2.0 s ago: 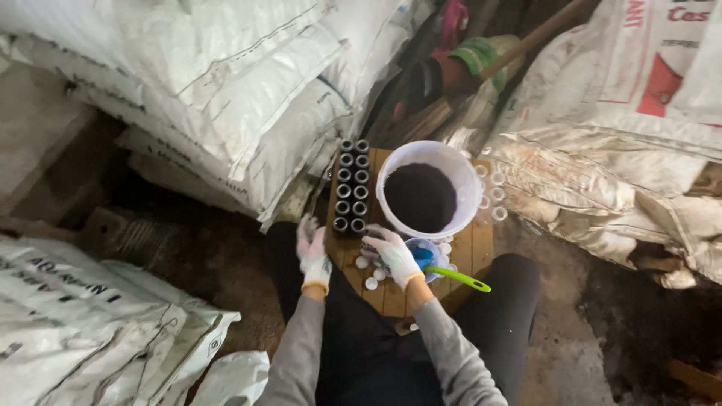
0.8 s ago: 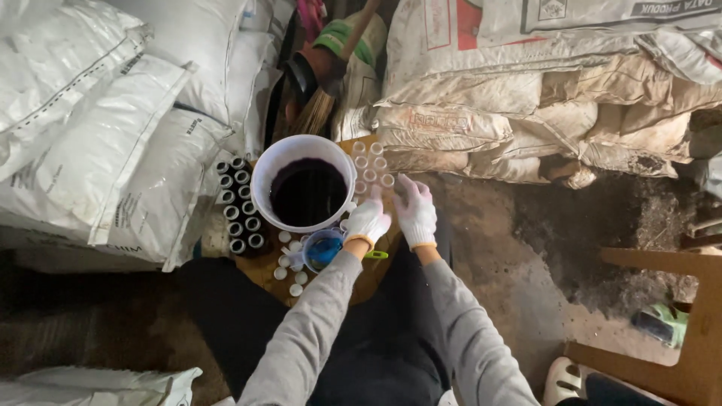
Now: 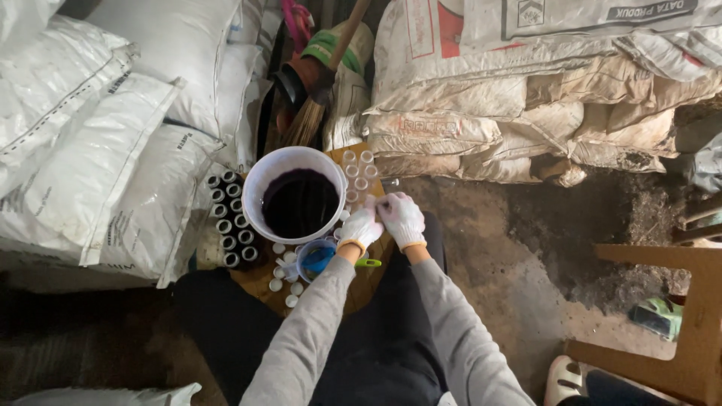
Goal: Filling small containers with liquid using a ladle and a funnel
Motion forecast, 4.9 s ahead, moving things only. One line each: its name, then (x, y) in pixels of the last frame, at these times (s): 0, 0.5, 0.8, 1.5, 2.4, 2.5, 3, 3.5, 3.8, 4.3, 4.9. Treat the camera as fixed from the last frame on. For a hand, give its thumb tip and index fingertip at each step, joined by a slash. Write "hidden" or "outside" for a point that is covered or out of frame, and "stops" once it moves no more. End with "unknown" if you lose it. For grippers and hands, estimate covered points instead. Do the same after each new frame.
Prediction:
small clear bottle: (382, 203) (362, 237) (307, 262) (298, 279) (287, 289) (284, 294) (271, 300) (292, 295) (296, 286) (291, 286) hidden
blue funnel: (317, 262) (317, 262) (317, 262) (321, 257) (295, 256) (289, 260) (269, 265) (297, 262) (305, 255) (296, 253) (302, 261)
green ladle: (367, 263) (367, 263) (367, 263) (367, 263) (367, 263) (367, 263) (342, 265) (341, 271) (337, 280) (335, 275) (353, 260)
left hand: (375, 222)/(371, 207) (363, 244)/(360, 226) (333, 249)/(315, 232) (322, 279)/(298, 258) (312, 276)/(294, 266) (303, 277)/(285, 272) (293, 279)/(276, 272) (312, 284)/(296, 263) (314, 279)/(299, 266) (320, 279)/(299, 266) (310, 276)/(297, 266)
right hand: (377, 208)/(381, 206) (347, 240)/(359, 234) (318, 261)/(317, 244) (324, 274)/(328, 266) (325, 283)/(320, 272) (335, 280)/(333, 276) (358, 260)/(361, 254) (342, 273)/(338, 266) (343, 283)/(335, 281) (332, 286)/(327, 278) (385, 243)/(384, 241)

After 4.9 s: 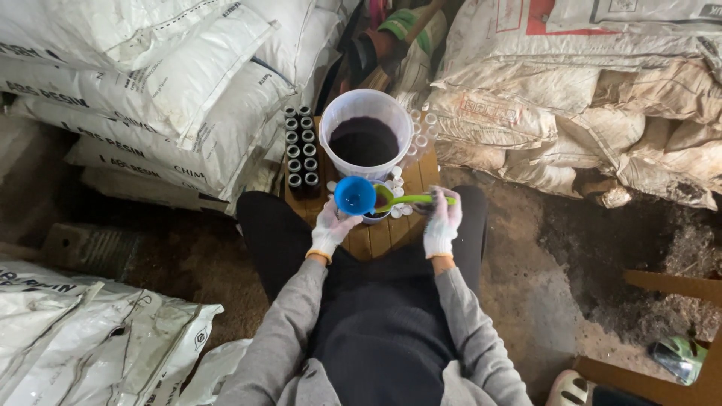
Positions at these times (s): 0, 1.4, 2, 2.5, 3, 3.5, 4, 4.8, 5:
green ladle: (404, 200) hidden (409, 190) (390, 195) (380, 202) (379, 197) (387, 194) (395, 198) (397, 198)
right hand: (439, 187)/(437, 187) (414, 207)/(406, 201) (450, 189)/(448, 188) (409, 187)/(408, 185) (386, 199)/(391, 200) (381, 193)/(389, 194) (374, 188)/(384, 188) (394, 191)/(399, 191) (410, 189)/(412, 189)

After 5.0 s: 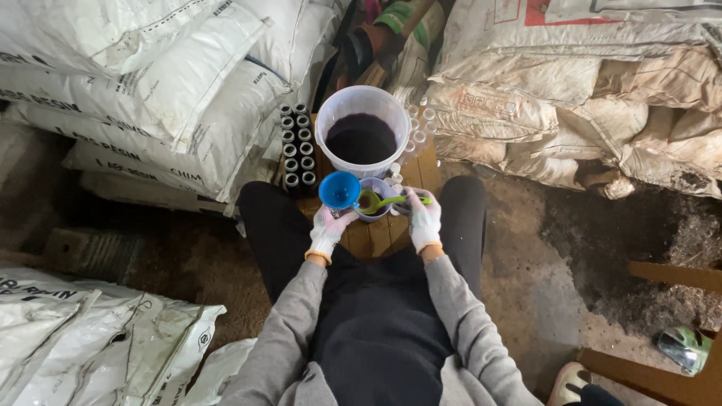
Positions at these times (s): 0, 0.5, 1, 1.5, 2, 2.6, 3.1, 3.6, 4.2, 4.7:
blue funnel: (340, 192) (344, 191) (353, 197) (351, 198) (344, 195) (344, 190) (344, 192) (343, 193) (354, 194) (353, 201)
green ladle: (388, 201) (416, 193) (391, 196) (385, 198) (403, 200) (382, 204) (388, 204) (388, 204) (426, 185) (389, 191)
left hand: (363, 209)/(345, 201) (358, 211)/(347, 208) (361, 218)/(349, 210) (360, 217)/(348, 210) (359, 211)/(345, 209) (359, 214)/(348, 207) (362, 212)/(347, 206) (360, 214)/(346, 206) (358, 216)/(348, 210) (358, 219)/(348, 216)
right hand: (408, 187)/(410, 187) (458, 186)/(459, 190) (416, 213)/(416, 207) (411, 226)/(409, 222) (410, 201)/(415, 192) (381, 208)/(382, 197) (393, 207)/(394, 198) (402, 202)/(402, 193) (461, 180)/(458, 178) (407, 201)/(402, 195)

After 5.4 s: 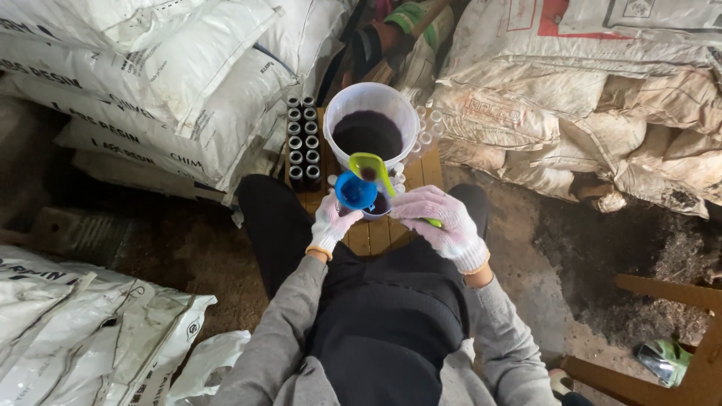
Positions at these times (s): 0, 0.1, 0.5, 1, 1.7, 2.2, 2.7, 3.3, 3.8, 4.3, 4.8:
blue funnel: (355, 191) (356, 192) (352, 190) (339, 185) (354, 179) (349, 175) (348, 177) (357, 178) stops
green ladle: (388, 186) (382, 185) (389, 185) (413, 199) (383, 203) (378, 205) (401, 199) (423, 168) (433, 171) (411, 175) (395, 187)
right hand: (400, 219)/(393, 215) (400, 219)/(391, 215) (424, 216)/(410, 215) (431, 197)/(429, 191) (378, 205)/(378, 197) (373, 212)/(370, 202) (437, 193)/(438, 193) (454, 177)/(453, 172) (476, 175)/(475, 172) (438, 206)/(436, 194) (435, 235)/(418, 230)

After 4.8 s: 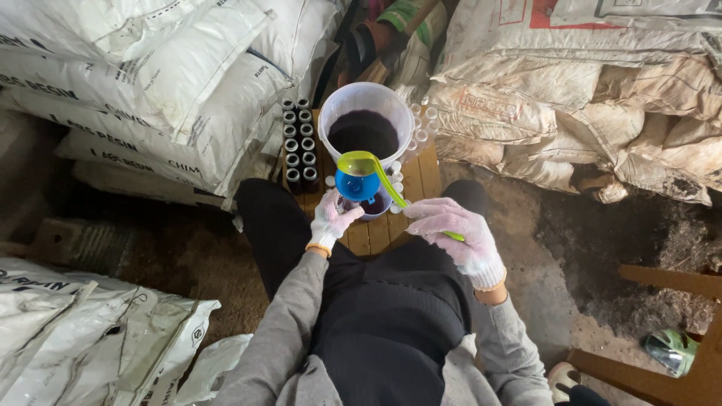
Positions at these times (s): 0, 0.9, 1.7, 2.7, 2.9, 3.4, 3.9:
blue funnel: (357, 184) (347, 184) (340, 178) (355, 186) stops
green ladle: (389, 188) (378, 215) (393, 204) (402, 179) (391, 186) (385, 191) (396, 184)
right hand: (430, 235)/(414, 231) (373, 227)/(372, 219) (427, 200)/(425, 200) (441, 193)/(434, 190) (428, 204)/(420, 197) (418, 220)/(406, 214) (428, 214)/(419, 207)

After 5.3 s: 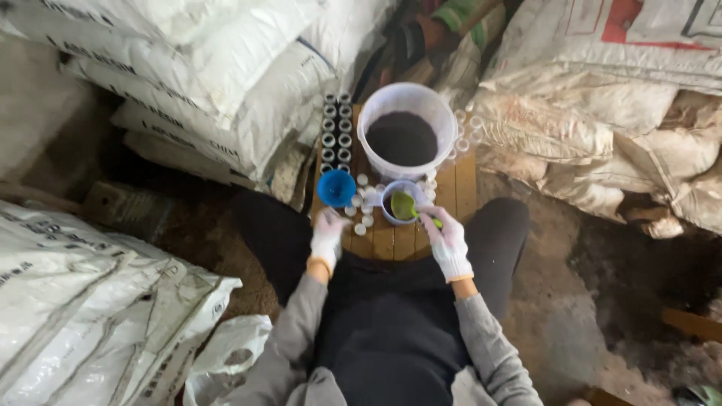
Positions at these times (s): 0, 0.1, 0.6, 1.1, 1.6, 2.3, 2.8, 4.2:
green ladle: (414, 210) (413, 212) (424, 226) (419, 229) (450, 201) (446, 103) (422, 114) (417, 126)
translucent measuring jug: (400, 203) (400, 203) (409, 204) (405, 223) (422, 199) (375, 108) (381, 106) (380, 106)
left hand: (348, 217)/(338, 212) (366, 229)/(358, 219) (398, 209)/(389, 187) (392, 219)/(382, 220) (401, 182)/(397, 189) (356, 83)/(348, 101) stops
right hand: (420, 215)/(418, 210) (419, 216)/(417, 212) (418, 228)/(416, 222) (427, 224)/(427, 222) (480, 193)/(470, 187) (461, 86)/(459, 87) (407, 108)/(410, 109) (400, 136)/(395, 128)

